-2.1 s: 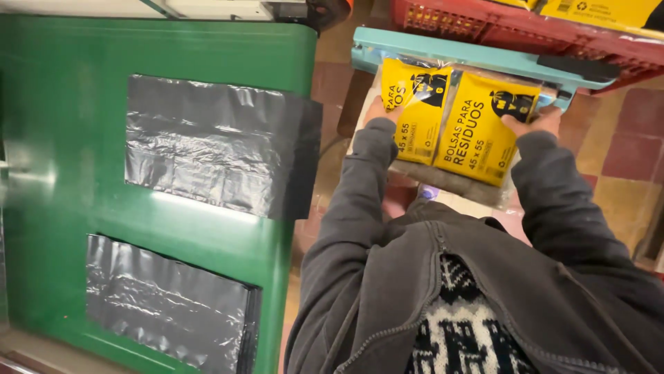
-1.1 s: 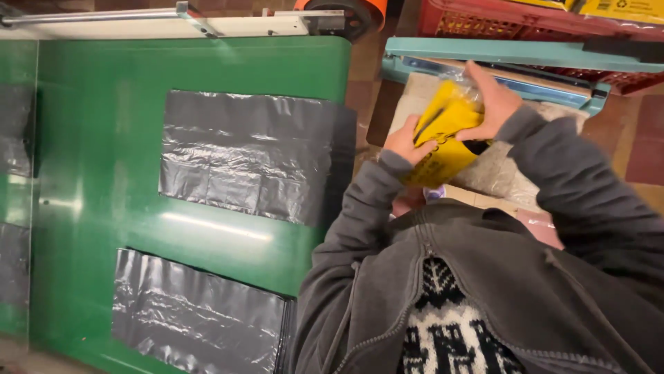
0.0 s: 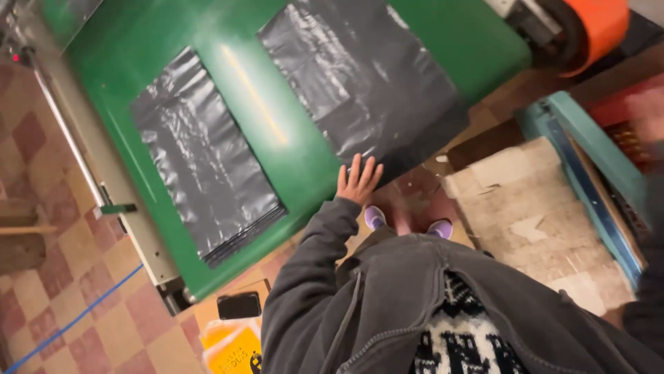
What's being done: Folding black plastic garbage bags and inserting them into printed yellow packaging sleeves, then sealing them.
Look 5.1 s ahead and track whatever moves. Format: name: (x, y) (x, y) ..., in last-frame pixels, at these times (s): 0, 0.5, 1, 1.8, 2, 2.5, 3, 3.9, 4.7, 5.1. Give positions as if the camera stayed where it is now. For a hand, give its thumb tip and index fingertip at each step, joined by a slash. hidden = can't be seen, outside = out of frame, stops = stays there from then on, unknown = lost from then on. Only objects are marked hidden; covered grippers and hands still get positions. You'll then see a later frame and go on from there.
stack of black garbage bags: (361, 88) (349, 106) (333, 88) (351, 100) (357, 107) (350, 107) (344, 117) (351, 120) (298, 161) (298, 161)
left hand: (368, 178)/(379, 162) (335, 190)/(346, 174) (308, 114)/(302, 113) (299, 126)/(300, 135) (295, 128)/(298, 133) (335, 99)/(318, 80) (333, 186)/(313, 154) (314, 143)/(307, 146) (218, 249)/(216, 250) (219, 256)/(208, 252)
right hand: (558, 113)/(585, 86) (464, 120)/(472, 107) (357, 28)/outside (383, 52)/(377, 49) (420, 88)/(405, 83) (338, 84)/(332, 74) (359, 128)/(361, 102) (386, 127)/(401, 111) (272, 176)/(285, 185) (272, 179)/(290, 159)

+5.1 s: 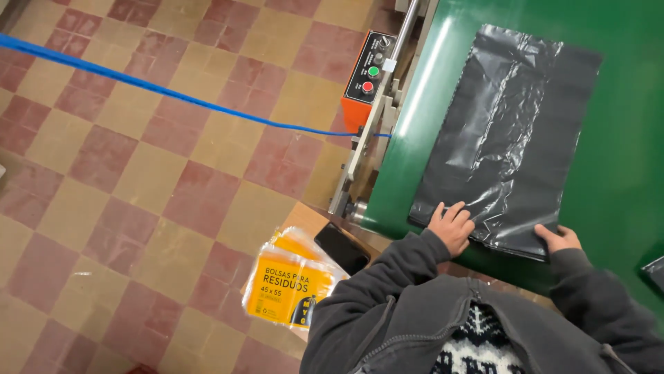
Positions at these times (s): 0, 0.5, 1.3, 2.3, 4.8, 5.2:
stack of black garbage bags: (506, 142) (527, 172) (486, 167) (515, 189) hidden hidden
yellow printed packaging sleeve: (290, 291) (290, 291) (290, 291) (290, 291) (275, 294) (477, 162)
left hand: (467, 239)/(468, 226) (455, 234)/(465, 222) (454, 140)/(448, 134) (478, 201)/(481, 170) (304, 271)/(303, 269) (508, 192)/(503, 187)
right hand: (537, 223)/(556, 224) (589, 259)/(568, 259) (531, 126)/(551, 114) (551, 236)/(558, 213) unknown

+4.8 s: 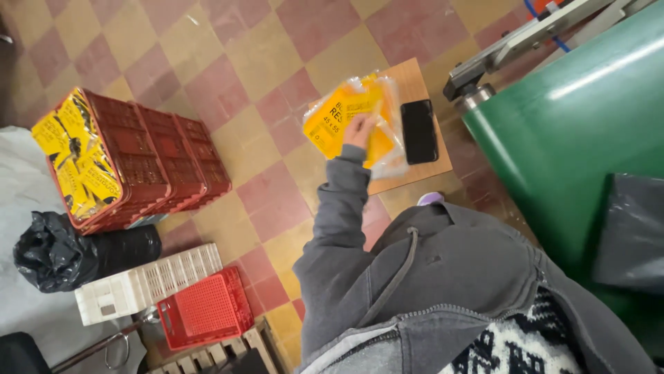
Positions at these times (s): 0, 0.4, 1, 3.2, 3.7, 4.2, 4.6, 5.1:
yellow printed packaging sleeve: (340, 119) outside (662, 167) (657, 160) stops
yellow printed packaging sleeve: hidden (348, 134) (348, 134) (342, 122) (343, 119) (601, 133) outside outside
left hand: (377, 120)/(377, 119) outside (642, 208)/(640, 199) (375, 159)/(371, 145) (369, 138)/(366, 137) (593, 172)/(595, 166) outside outside

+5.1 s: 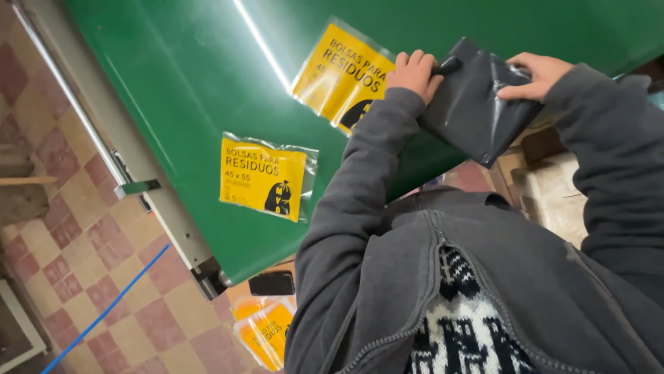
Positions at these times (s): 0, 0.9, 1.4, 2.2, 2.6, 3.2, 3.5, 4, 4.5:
stack of black garbage bags: (479, 102) (497, 121) (468, 111) (412, 146) (410, 143) (357, 125) hidden hidden hidden
yellow printed packaging sleeve: (345, 79) (359, 90) (355, 87) (353, 70) (361, 74) (345, 126) (217, 170) (246, 181) (248, 178)
left hand: (442, 79)/(434, 67) (403, 117)/(389, 104) (399, 103)/(392, 99) (379, 133)/(368, 124) (354, 134)/(347, 130) (312, 172)/(307, 169) (207, 233)/(198, 234) (251, 184)/(227, 172) (271, 180)/(234, 161)
right hand: (500, 96)/(503, 67) (521, 112)/(509, 86) (493, 104)/(488, 88) (422, 114)/(428, 97) (424, 92)/(429, 96) (396, 65)/(411, 81) (261, 110)/(265, 114) (298, 149)/(302, 145) (294, 154)/(299, 152)

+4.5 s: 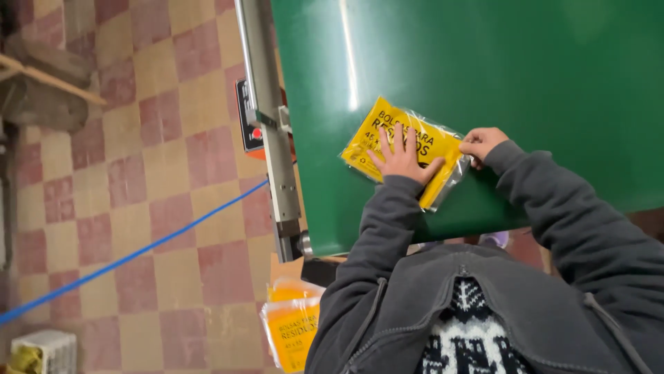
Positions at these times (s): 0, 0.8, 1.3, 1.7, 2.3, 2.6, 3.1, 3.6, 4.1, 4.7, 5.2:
yellow printed packaging sleeve: (432, 190) outside outside outside outside outside outside outside outside outside outside
yellow printed packaging sleeve: (403, 152) outside outside outside outside outside outside outside stops
left hand: (442, 160)/(411, 127) outside outside outside outside outside outside outside outside outside outside
right hand: (461, 146)/(463, 147) outside outside outside outside outside outside outside outside outside outside

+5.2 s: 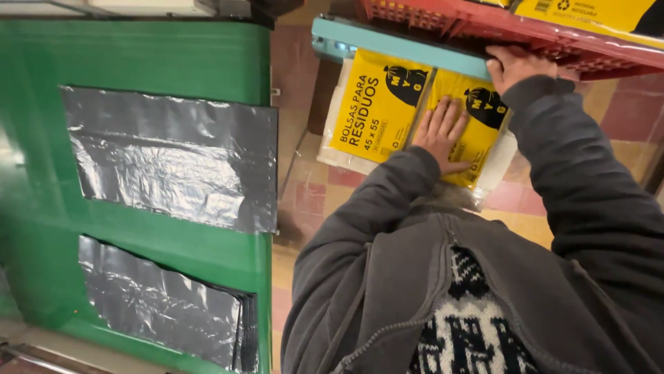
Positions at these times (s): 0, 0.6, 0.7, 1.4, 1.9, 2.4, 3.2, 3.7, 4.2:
yellow printed packaging sleeve: (465, 127) (455, 131) (455, 131) (455, 131) (464, 138) (482, 151) (440, 8) outside hidden
yellow printed packaging sleeve: (380, 107) (375, 107) (377, 103) (383, 108) (385, 111) (393, 122) (410, 13) outside hidden
turquoise heat sealer: (436, 54) (427, 59) (433, 57) (434, 57) (438, 77) stops
left hand: (470, 166)/(463, 112) (415, 112)/(385, 84) (409, 119)/(375, 93) (383, 132)/(341, 112) (383, 100)/(346, 76) (381, 110)/(375, 94) (370, 171)/(342, 155) (309, 227)/(290, 219) (252, 233)/(242, 229)
right hand: (489, 63)/(490, 49) (490, 63)/(490, 51) (493, 66)/(493, 56) (488, 60)/(496, 54) (481, 127)/(513, 104) (499, 150)/(499, 138) (468, 4)/outside outside (331, 76)/(319, 60)

